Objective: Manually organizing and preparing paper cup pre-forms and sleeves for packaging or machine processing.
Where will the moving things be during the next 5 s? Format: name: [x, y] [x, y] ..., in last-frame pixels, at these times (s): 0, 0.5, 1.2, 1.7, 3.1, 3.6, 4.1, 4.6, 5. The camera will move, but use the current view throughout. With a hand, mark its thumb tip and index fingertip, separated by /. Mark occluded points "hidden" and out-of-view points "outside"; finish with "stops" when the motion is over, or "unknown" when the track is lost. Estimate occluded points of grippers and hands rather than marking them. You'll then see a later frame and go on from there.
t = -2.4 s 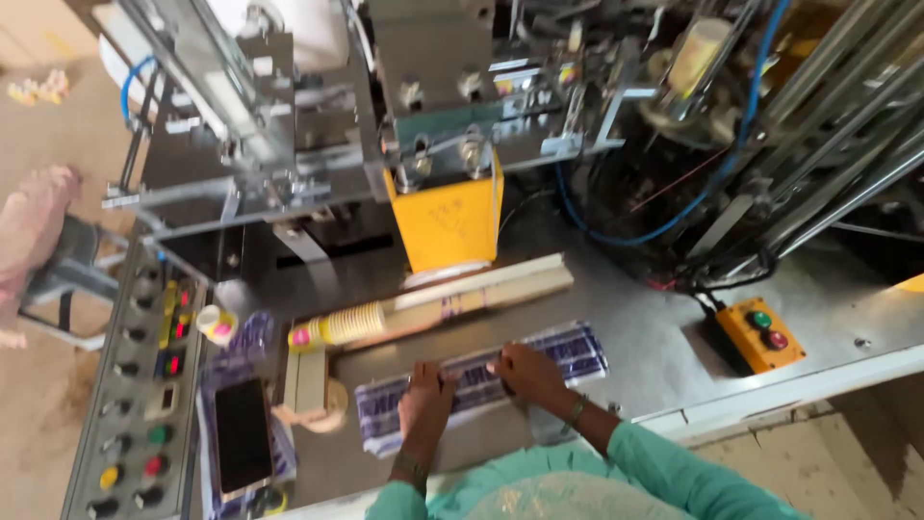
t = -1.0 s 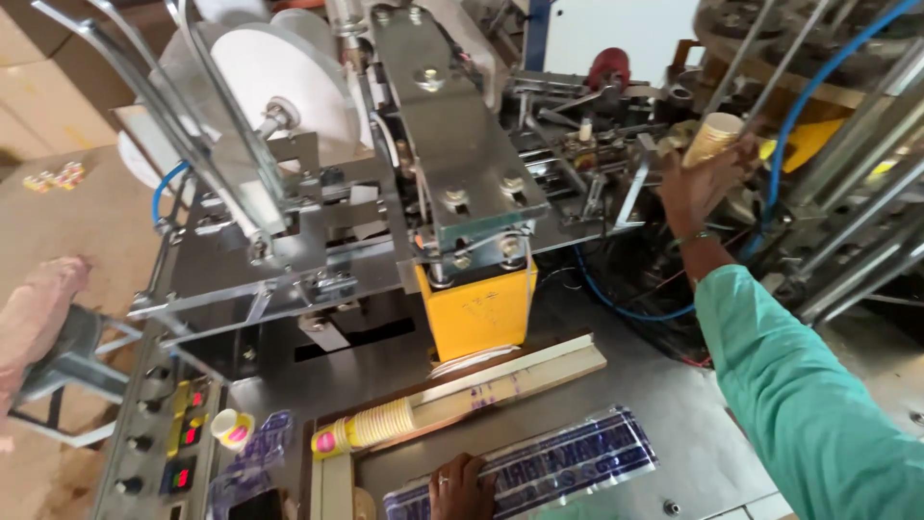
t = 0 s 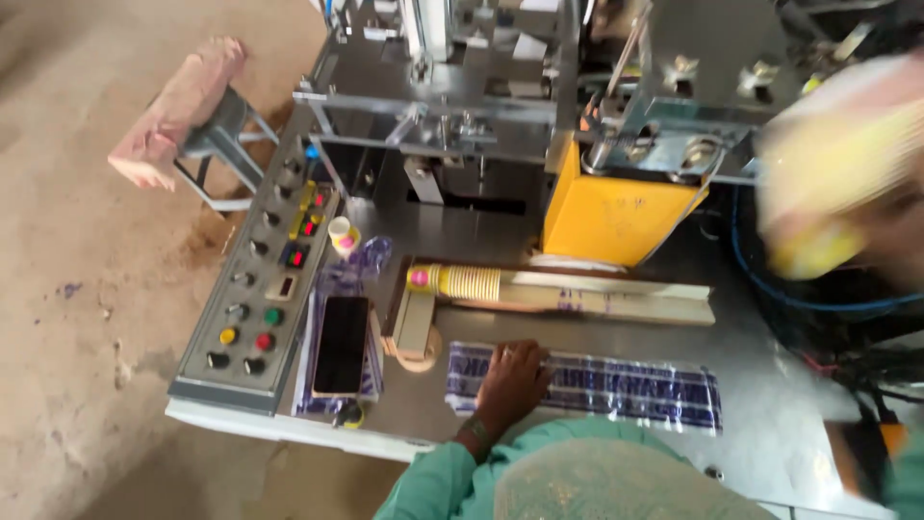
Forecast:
purple printed plastic sleeve: [583, 387] [583, 387] [583, 387] [583, 390] [580, 392] [575, 393] [579, 398] [595, 410] [598, 413]
left hand: [550, 373]/[544, 355] [548, 379]/[541, 354] [546, 362]/[541, 350] [555, 366]/[548, 364] [505, 391]/[500, 393] [465, 394]/[462, 395] [505, 392]/[489, 396] [568, 423]/[547, 421] [585, 429]/[565, 428]

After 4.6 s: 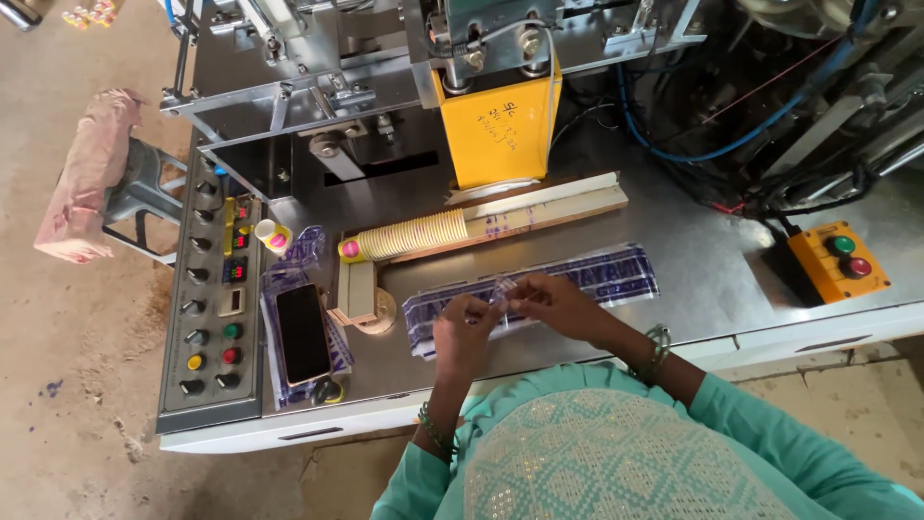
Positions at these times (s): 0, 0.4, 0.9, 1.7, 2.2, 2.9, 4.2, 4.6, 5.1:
purple printed plastic sleeve: [531, 292] [531, 292] [528, 294] [531, 289] [521, 289] [524, 287] [520, 292] [518, 286] [461, 283]
left hand: [504, 306]/[488, 312] [518, 305]/[502, 310] [536, 301]/[535, 282] [461, 275]/[463, 270] [440, 298]/[441, 297] [450, 299]/[449, 297] [446, 294]/[446, 293] [436, 281]/[436, 281] [371, 269]/[370, 270]
right hand: [514, 308]/[510, 303] [542, 293]/[550, 289] [551, 296]/[553, 296] [554, 297]/[576, 307] [635, 180]/[639, 172] outside [501, 215]/[502, 213] [499, 215]/[495, 211] [475, 239]/[455, 207]

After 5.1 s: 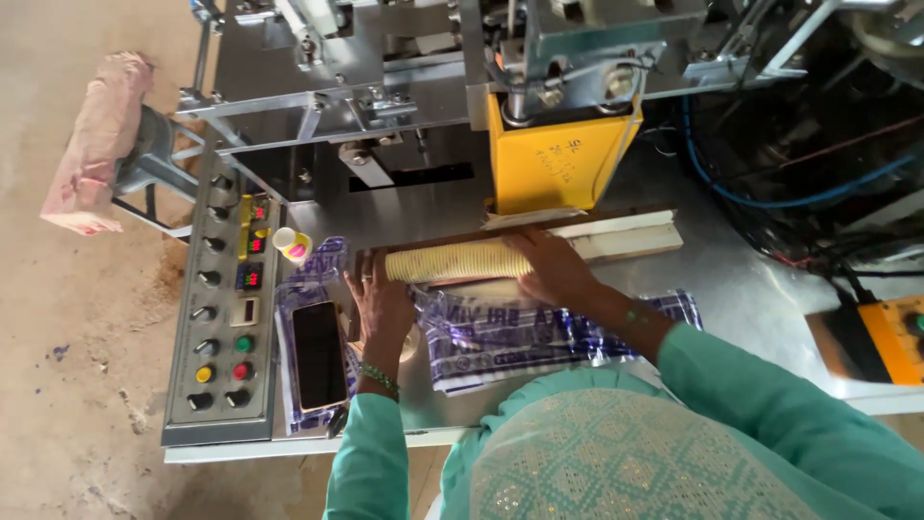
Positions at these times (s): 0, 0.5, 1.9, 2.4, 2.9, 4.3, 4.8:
long stack of yellow paper cups: [450, 261] [564, 340] [627, 480] [753, 412] hidden [835, 415] [697, 511]
purple printed plastic sleeve: [498, 315] [508, 309] [599, 420] [813, 404] hidden [786, 373] [667, 439]
left hand: [403, 290]/[402, 290] [493, 266]/[498, 253] outside [624, 419]/[626, 372] [616, 329]/[617, 307] [624, 363]/[628, 355] [676, 437]/[670, 411]
right hand: [524, 276]/[506, 237] [523, 273]/[518, 207] [674, 472]/[662, 402] outside/[913, 454] unknown

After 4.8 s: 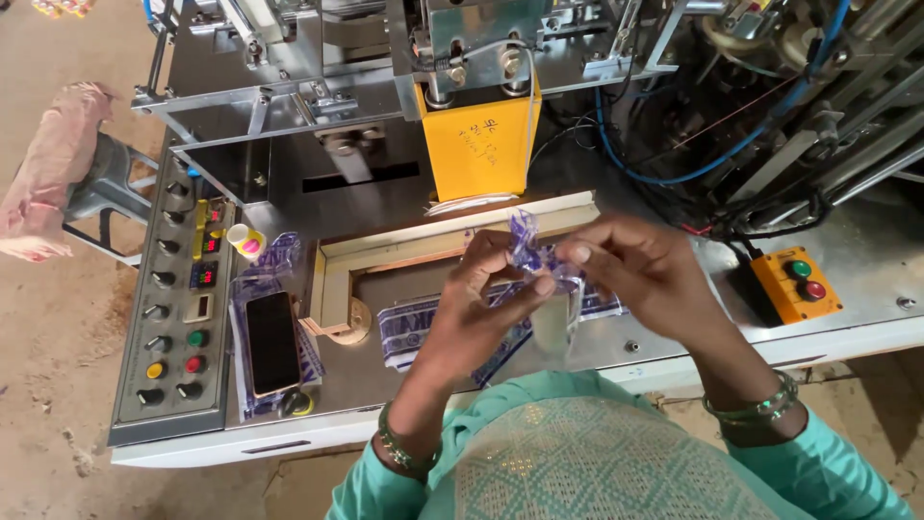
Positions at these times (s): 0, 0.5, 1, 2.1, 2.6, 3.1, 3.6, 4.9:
long stack of yellow paper cups: [554, 311] [541, 332] [539, 322] [417, 356] [424, 326] [371, 314] outside outside
purple printed plastic sleeve: [552, 296] [535, 323] [541, 313] [416, 352] [422, 322] [367, 310] outside outside
purple printed plastic sleeve: [502, 339] [502, 339] [502, 339] [501, 306] [505, 313] [505, 313] [505, 313] hidden
left hand: [552, 284]/[547, 266] [521, 269]/[523, 269] [537, 300]/[543, 281] [430, 316]/[425, 322] [431, 307]/[428, 301] [432, 413]/[383, 392] outside outside
right hand: [578, 263]/[567, 257] [553, 264]/[541, 241] [592, 216]/[585, 218] [600, 267]/[591, 262] [468, 409]/[456, 365] [411, 385]/[398, 368] outside [41, 404]/[45, 400]

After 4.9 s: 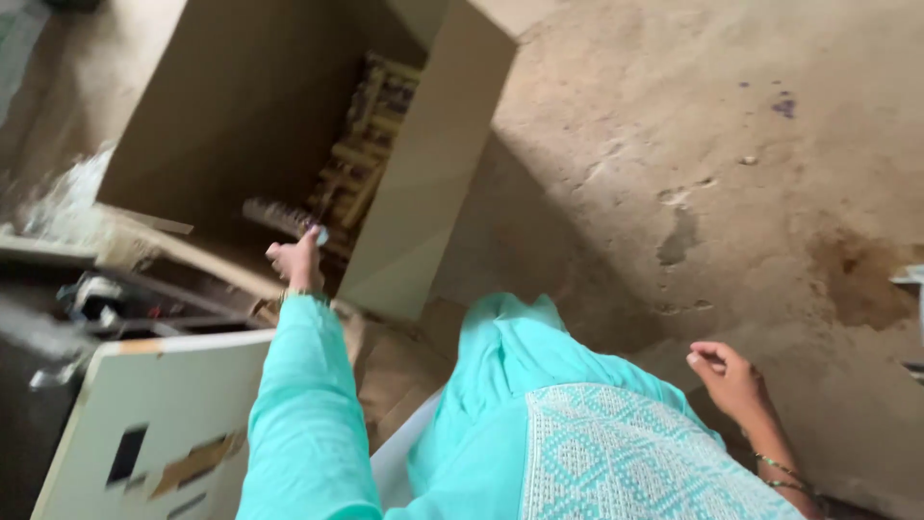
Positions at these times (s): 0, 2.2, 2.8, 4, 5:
left hand: [319, 226]/[280, 244] outside outside outside outside
right hand: [690, 354]/[693, 345] [826, 377]/[818, 404] [889, 432]/[892, 424] outside outside

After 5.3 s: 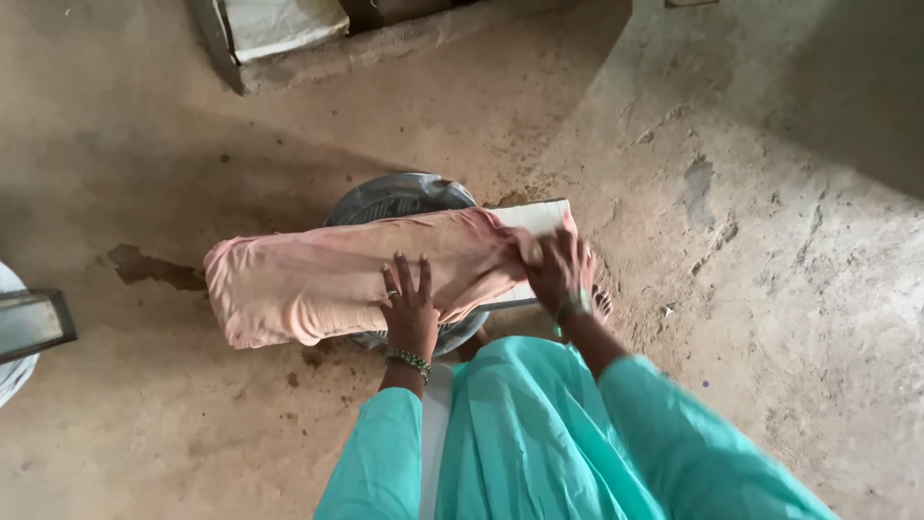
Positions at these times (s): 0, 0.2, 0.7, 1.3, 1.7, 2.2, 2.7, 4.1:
stack of white paper cup blanks: [546, 220] [546, 220] [546, 220] [601, 206] [587, 219] [601, 203] [617, 199] [582, 328]
left hand: [435, 306]/[424, 253] [436, 303]/[429, 255] [430, 266]/[427, 241] [506, 223]/[507, 219] [507, 226]/[510, 223] [536, 217]/[522, 226] [552, 210]/[539, 235] [443, 254]/[410, 248]
right hand: [521, 257]/[538, 240] [521, 310]/[537, 297] [532, 275]/[541, 252] [515, 249]/[525, 217] [518, 253]/[531, 222] [524, 263]/[536, 235] [521, 263]/[579, 221] [536, 329]/[523, 293]

